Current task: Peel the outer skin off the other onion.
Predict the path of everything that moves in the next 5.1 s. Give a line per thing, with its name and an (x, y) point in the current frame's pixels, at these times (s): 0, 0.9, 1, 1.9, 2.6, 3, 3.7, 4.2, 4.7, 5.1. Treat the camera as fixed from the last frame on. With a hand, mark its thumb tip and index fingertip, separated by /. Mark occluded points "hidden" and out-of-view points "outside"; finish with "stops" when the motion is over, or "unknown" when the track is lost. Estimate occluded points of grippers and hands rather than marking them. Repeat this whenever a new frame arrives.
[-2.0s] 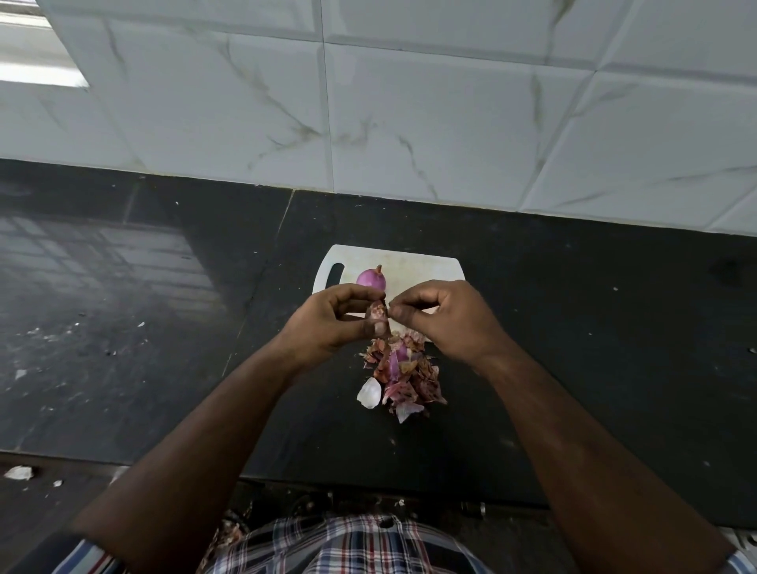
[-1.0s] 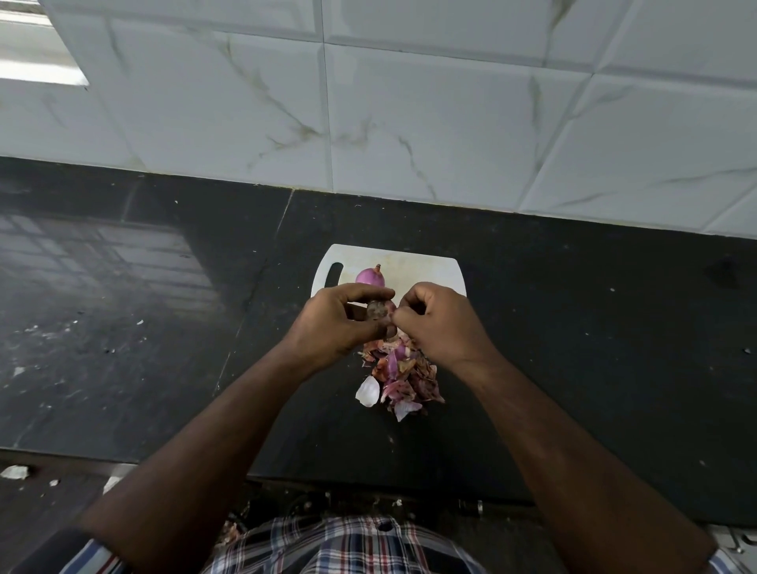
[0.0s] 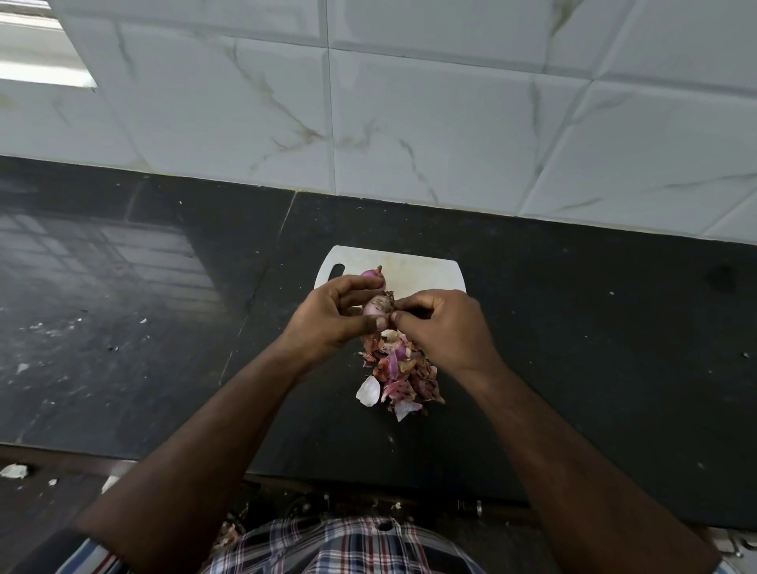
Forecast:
small red onion: (378, 308) (378, 314) (377, 311) (377, 305) (378, 304) (383, 304) (384, 301) (388, 296) (389, 290) (376, 309)
left hand: (383, 327)/(381, 287) (383, 326)/(379, 288) (383, 324)/(378, 289) (386, 317)/(384, 291) (380, 315)/(385, 287) (386, 318)/(392, 286) (384, 311)/(392, 284) (385, 295)/(390, 279) (374, 295)/(383, 278) (371, 305)/(383, 290)
right hand: (395, 311)/(393, 298) (395, 313)/(393, 296) (395, 308)/(392, 292) (396, 303)/(393, 291) (395, 299)/(392, 290) (398, 299)/(394, 296) (403, 298)/(399, 292) (407, 295)/(400, 284) (397, 290)/(398, 280) (405, 307)/(398, 290)

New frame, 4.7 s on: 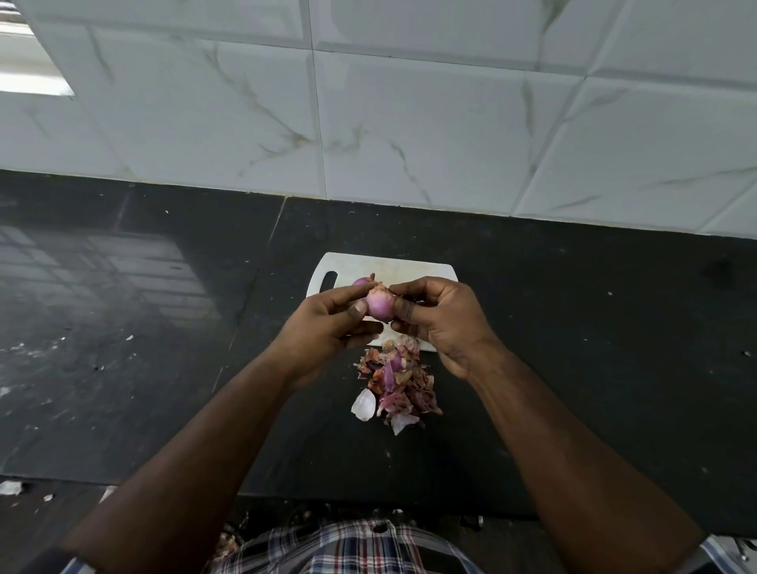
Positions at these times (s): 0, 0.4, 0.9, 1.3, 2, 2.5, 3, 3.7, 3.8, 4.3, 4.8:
small red onion: (381, 303) (368, 323) (375, 337) (373, 335) (375, 321) (375, 319) (376, 321) (358, 328) (359, 330) (355, 335) (357, 327)
left hand: (365, 309)/(375, 290) (363, 319)/(375, 302) (368, 329)/(369, 324) (357, 311)/(360, 333) (370, 320)/(375, 319) (372, 323)/(362, 317) (370, 334)/(365, 316) (354, 340)/(361, 313) (355, 343)/(361, 319) (350, 346)/(356, 321) (354, 343)/(359, 312)
right hand: (388, 305)/(389, 293) (398, 319)/(391, 302) (369, 330)/(378, 316) (376, 329)/(380, 313) (387, 320)/(381, 301) (389, 318)/(384, 298) (390, 321)/(386, 309) (414, 297)/(415, 293) (400, 326)/(406, 324) (401, 360)/(389, 342) (382, 303)/(397, 307)

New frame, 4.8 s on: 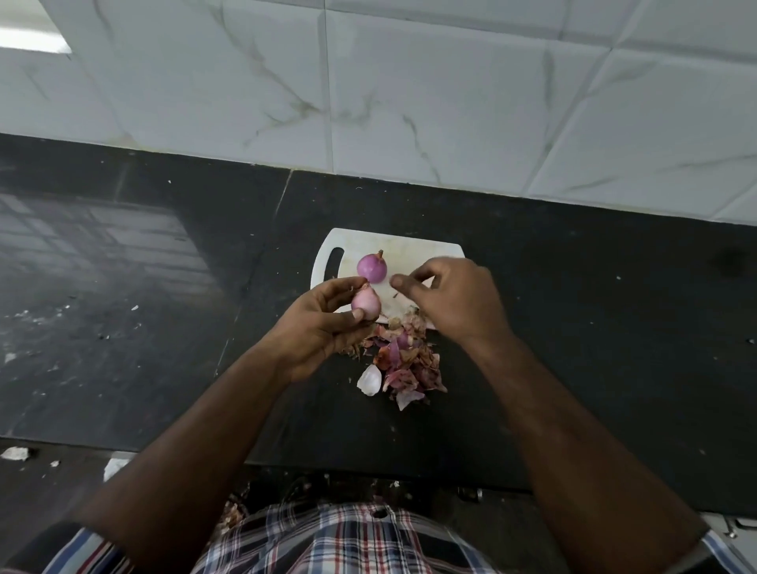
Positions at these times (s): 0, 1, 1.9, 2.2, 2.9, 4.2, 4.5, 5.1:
small red onion: (365, 303) (381, 303) (383, 304) (384, 306) (388, 296) (383, 305) (383, 303) (389, 302)
left hand: (362, 318)/(367, 288) (374, 307)/(375, 298) (375, 301)/(381, 299) (375, 289)/(380, 301) (382, 288)/(390, 288) (377, 307)/(387, 299) (373, 310)/(385, 300) (371, 292)/(379, 291)
right hand: (392, 278)/(407, 284) (372, 308)/(384, 287) (384, 311)/(394, 294) (390, 305)/(396, 294) (390, 299)/(396, 283) (383, 305)/(391, 295) (384, 302)/(392, 293) (391, 302)/(394, 289)

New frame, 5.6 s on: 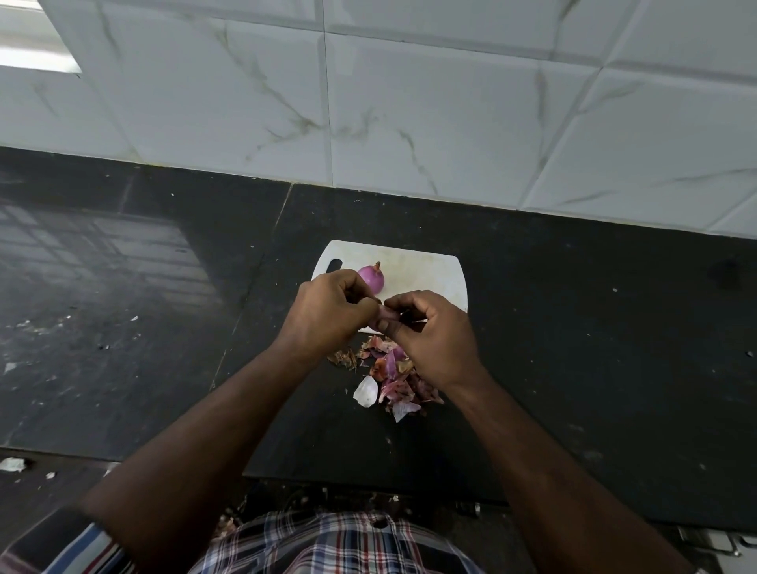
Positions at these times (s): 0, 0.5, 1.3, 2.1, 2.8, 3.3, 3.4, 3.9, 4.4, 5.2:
left hand: (370, 306)/(372, 307) (376, 306)/(376, 304) (376, 304)/(376, 304) (390, 318)/(396, 301) (370, 304)/(378, 291) (386, 331)/(390, 288) (386, 333)/(391, 291) (376, 339)/(392, 305) (387, 333)/(394, 298) (376, 352)/(383, 294)
right hand: (379, 315)/(384, 304) (387, 311)/(387, 296) (390, 310)/(392, 301) (389, 308)/(405, 312) (403, 310)/(395, 308) (382, 318)/(389, 318) (385, 322)/(393, 322) (395, 322)/(401, 324) (381, 312)/(384, 310) (375, 319)/(373, 299)

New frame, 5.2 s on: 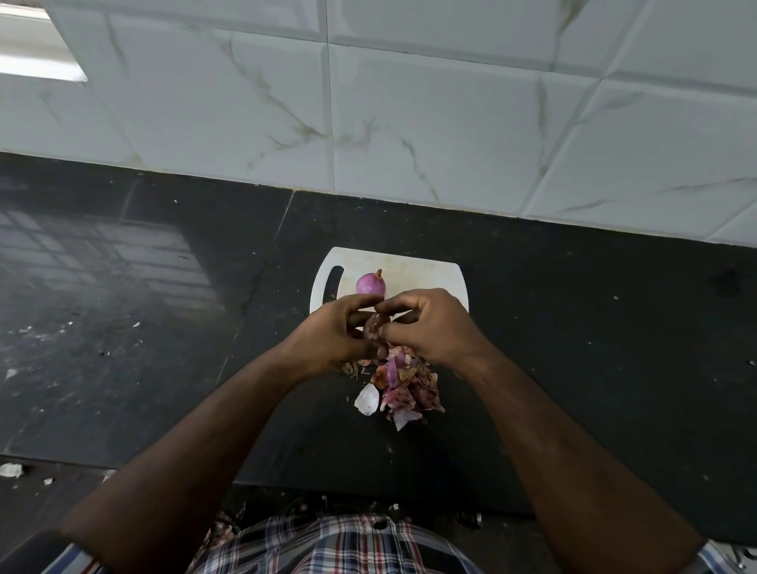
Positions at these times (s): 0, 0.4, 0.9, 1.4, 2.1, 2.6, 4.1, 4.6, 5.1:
small red onion: (375, 328) (376, 324) (389, 322) (384, 315) (384, 315) (404, 324) (388, 316) (384, 315) (381, 308)
left hand: (378, 361)/(385, 302) (384, 354)/(395, 304) (399, 351)/(396, 286) (375, 316)/(379, 304) (361, 303)/(377, 302) (369, 324)/(382, 314) (382, 311)/(388, 296) (388, 320)/(389, 304) (377, 309)/(382, 291)
right hand: (377, 328)/(375, 307) (378, 327)/(376, 307) (406, 306)/(393, 303) (389, 319)/(390, 304) (383, 322)/(388, 301) (398, 329)/(405, 312) (405, 314)/(399, 299) (388, 314)/(392, 292) (418, 311)/(410, 302)

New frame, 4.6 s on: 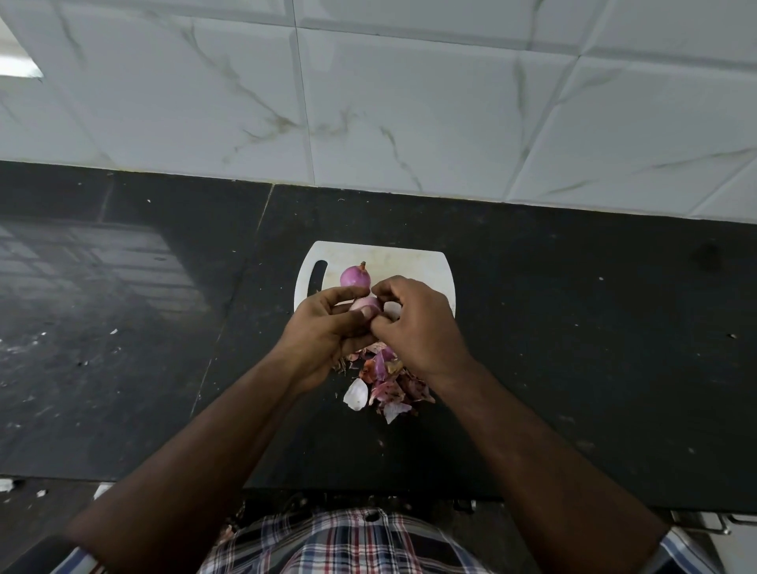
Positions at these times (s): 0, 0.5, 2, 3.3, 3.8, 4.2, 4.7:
left hand: (371, 313)/(372, 297) (358, 303)/(364, 284) (365, 307)/(377, 289) (368, 323)/(369, 304) (362, 316)/(373, 293) (366, 320)/(358, 285) (375, 331)/(376, 301)
right hand: (371, 308)/(375, 285) (402, 303)/(394, 294) (383, 293)/(378, 284) (375, 312)/(372, 303) (390, 297)/(379, 290) (392, 299)/(385, 289) (367, 316)/(370, 300)

